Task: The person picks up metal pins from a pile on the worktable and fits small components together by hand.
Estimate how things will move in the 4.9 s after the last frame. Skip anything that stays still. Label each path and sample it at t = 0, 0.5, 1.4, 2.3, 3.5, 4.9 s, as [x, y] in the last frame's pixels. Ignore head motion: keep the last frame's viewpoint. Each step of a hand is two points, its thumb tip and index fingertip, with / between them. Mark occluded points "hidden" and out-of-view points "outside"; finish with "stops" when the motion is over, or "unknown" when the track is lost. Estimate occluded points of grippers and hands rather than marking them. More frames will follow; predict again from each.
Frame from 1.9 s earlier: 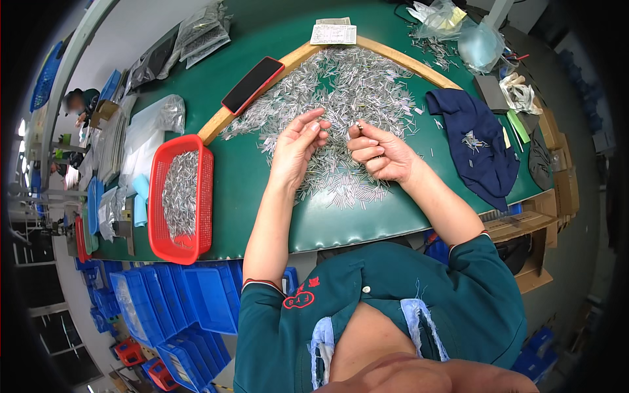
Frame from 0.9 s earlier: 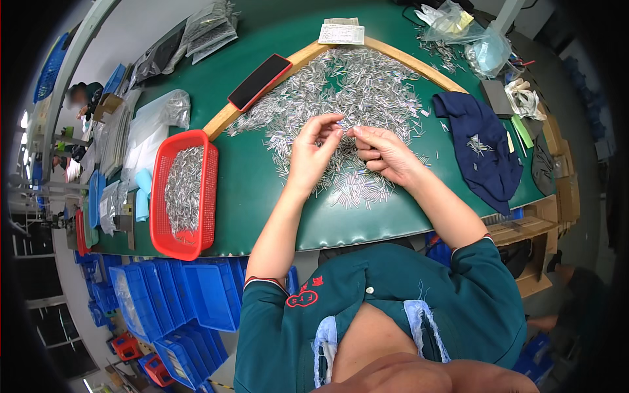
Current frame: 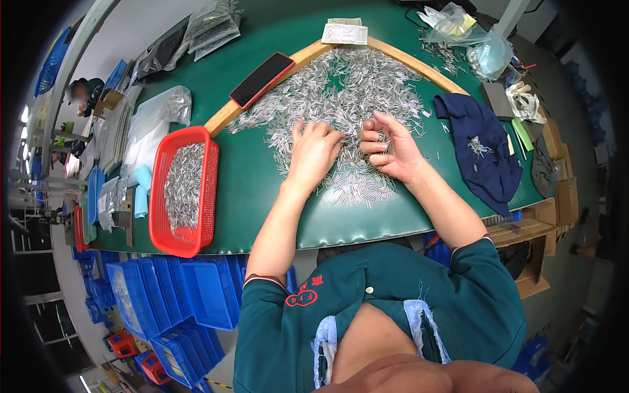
handful of metal pins: [384, 143] [370, 148] [364, 147] [375, 146] [376, 155] [369, 147]
left hand: [337, 146]/[340, 136] [341, 131]/[344, 124] [349, 137]/[354, 124] [341, 129]/[344, 116] [324, 120]/[332, 117] [350, 139]/[354, 121]
right hand: [378, 114]/[367, 125] [356, 130]/[354, 137] [356, 130]/[352, 131] [364, 124]/[359, 130] [357, 132]/[349, 142] [358, 132]/[353, 138]

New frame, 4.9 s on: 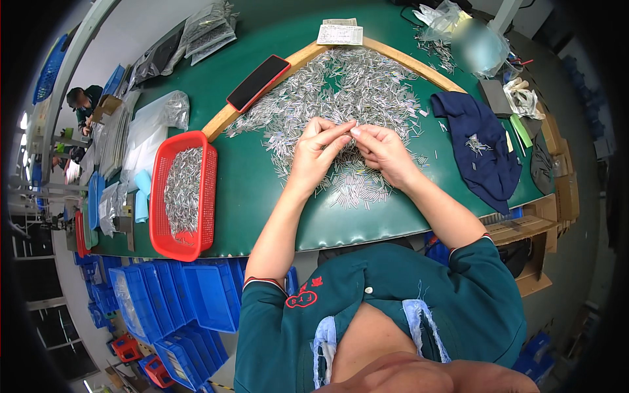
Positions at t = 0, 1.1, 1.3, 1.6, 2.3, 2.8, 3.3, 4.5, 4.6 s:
handful of metal pins: [367, 148] [380, 141] [379, 147] [367, 148] [363, 147] [367, 140] [364, 140] [376, 155] [375, 155]
left hand: [347, 140]/[351, 123] [332, 136]/[332, 129] [335, 131]/[338, 123] [342, 134]/[344, 124] [346, 135]/[352, 124] [337, 135]/[340, 125] [343, 140]/[345, 129] [349, 139]/[352, 125] [350, 139]/[354, 127]
right hand: [355, 133]/[350, 139] [371, 114]/[365, 120] [364, 121]/[358, 130] [354, 130]/[352, 137] [353, 131]/[350, 138] [352, 135]/[346, 131] [349, 140]/[347, 136] [359, 131]/[357, 137] [357, 132]/[356, 139]

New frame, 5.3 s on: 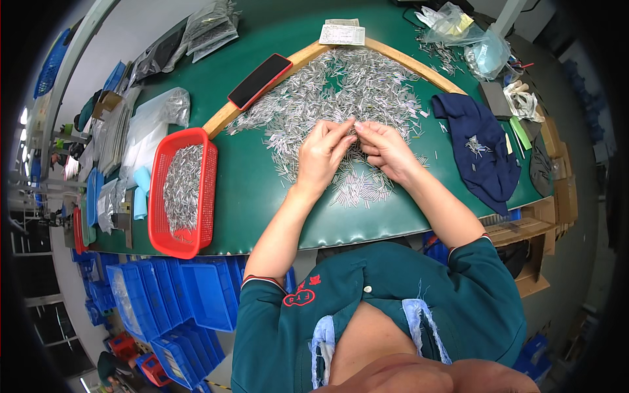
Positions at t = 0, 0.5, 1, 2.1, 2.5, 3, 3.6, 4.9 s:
smartphone in red case: [259, 82] [259, 82] [259, 82] [259, 82] [259, 82] [259, 82] hidden [268, 72]
handful of metal pins: [369, 147] [379, 150] [366, 145] [273, 152] [174, 168] hidden hidden hidden
left hand: [352, 141]/[354, 122] [340, 134]/[336, 108] [343, 132]/[340, 105] [328, 117]/[324, 103] [327, 109]/[316, 93] [336, 101]/[327, 87] [324, 111]/[322, 102] [272, 88]/[248, 66]
right hand: [360, 127]/[355, 135] [366, 121]/[361, 131] [357, 126]/[352, 136] [249, 125]/[248, 139] [150, 155]/[160, 172] [193, 121]/[197, 126] [418, 145]/[419, 127] [341, 154]/[343, 112]

